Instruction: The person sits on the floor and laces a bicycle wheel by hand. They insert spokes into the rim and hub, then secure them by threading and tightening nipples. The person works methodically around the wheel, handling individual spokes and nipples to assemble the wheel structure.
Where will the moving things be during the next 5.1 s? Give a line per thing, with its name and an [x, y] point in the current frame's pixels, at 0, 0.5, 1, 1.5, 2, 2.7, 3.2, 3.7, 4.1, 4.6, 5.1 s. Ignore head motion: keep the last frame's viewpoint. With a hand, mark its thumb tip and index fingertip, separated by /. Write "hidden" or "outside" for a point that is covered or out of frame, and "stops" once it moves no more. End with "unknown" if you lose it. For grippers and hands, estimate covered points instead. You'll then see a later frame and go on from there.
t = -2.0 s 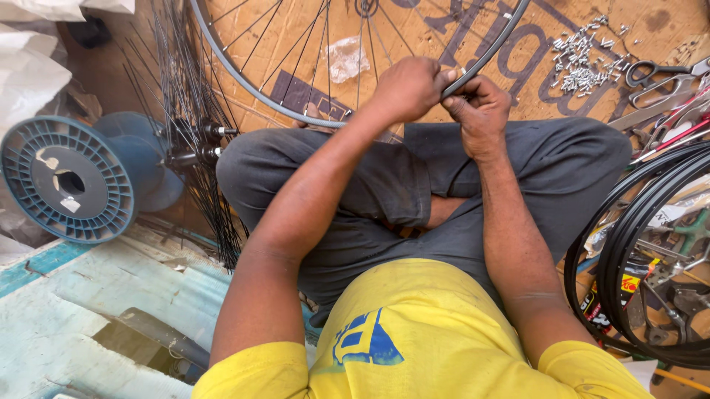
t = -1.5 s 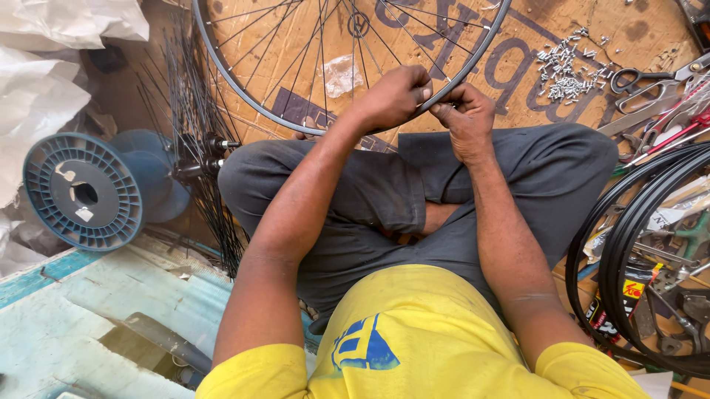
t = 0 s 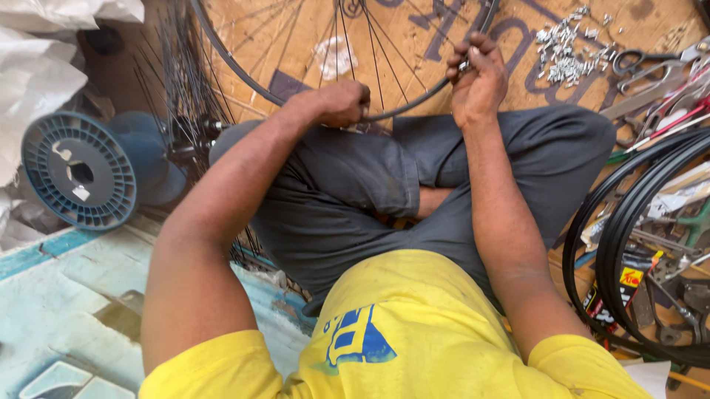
spoked bicycle wheel: [346, 42] [335, 38] [325, 24] [325, 25] [328, 35] [323, 44] stops
handful of silver spoke nipples: [464, 65] [454, 64] [448, 67] [458, 81] [460, 81] [431, 101] [428, 97] [431, 92] [438, 86] stops
left hand: [364, 110]/[364, 108] [375, 44]/[353, 43] outside [377, 9]/[380, 13] [399, 79]/[388, 81] [407, 54]/[395, 60] [404, 54]/[394, 55] [405, 53]/[396, 55] [408, 49]/[390, 49] [419, 66]/[410, 72] [421, 63]/[407, 69]
right hand: [475, 53]/[475, 38] [467, 52]/[464, 38] [453, 48]/[456, 42] [471, 53]/[471, 52] [475, 51]/[473, 51] [412, 93]/[414, 92] [406, 89]/[416, 89] [404, 90]/[416, 85] [408, 85]/[421, 78] stops

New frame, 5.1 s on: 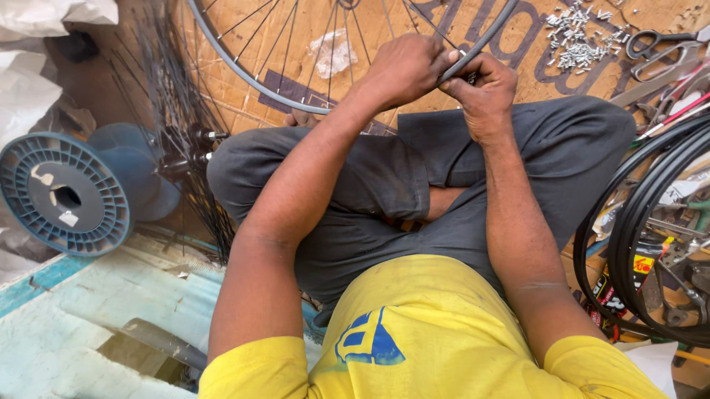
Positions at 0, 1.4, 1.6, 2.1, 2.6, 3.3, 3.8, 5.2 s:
spoked bicycle wheel: [349, 40] [347, 37] [345, 37] [327, 37] [312, 49] [324, 55] [324, 47] [328, 42]
handful of silver spoke nipples: [470, 78] hidden [511, 66] [472, 77] [463, 84] [451, 93] [455, 86] [454, 78]
left hand: [450, 55]/[432, 62] [436, 74]/[419, 88] [428, 79]/[409, 92] [395, 91]/[386, 89] [415, 67]/[407, 68] [423, 55]/[424, 65] [422, 55]/[420, 66] [430, 57]/[424, 63]
right hand: [442, 78]/[453, 72] [491, 58]/[498, 55] [525, 48]/[523, 35] [479, 55]/[478, 49] [443, 86]/[445, 81] [427, 86]/[432, 85] [427, 81]/[439, 78] [432, 81]/[439, 73]

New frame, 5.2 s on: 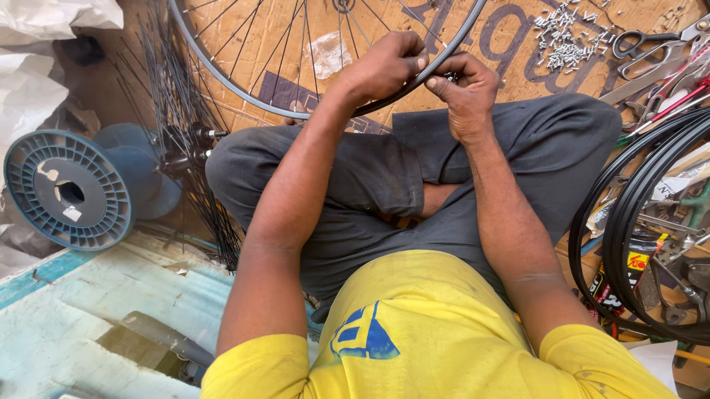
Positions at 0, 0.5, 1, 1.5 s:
left hand: [428, 56]/[422, 63] [433, 56]/[419, 68] [426, 55]/[414, 73] [376, 39]/[355, 39]
right hand: [429, 80]/[436, 72] [428, 81]/[436, 72] [430, 81]/[434, 73] [487, 38]/[486, 31]

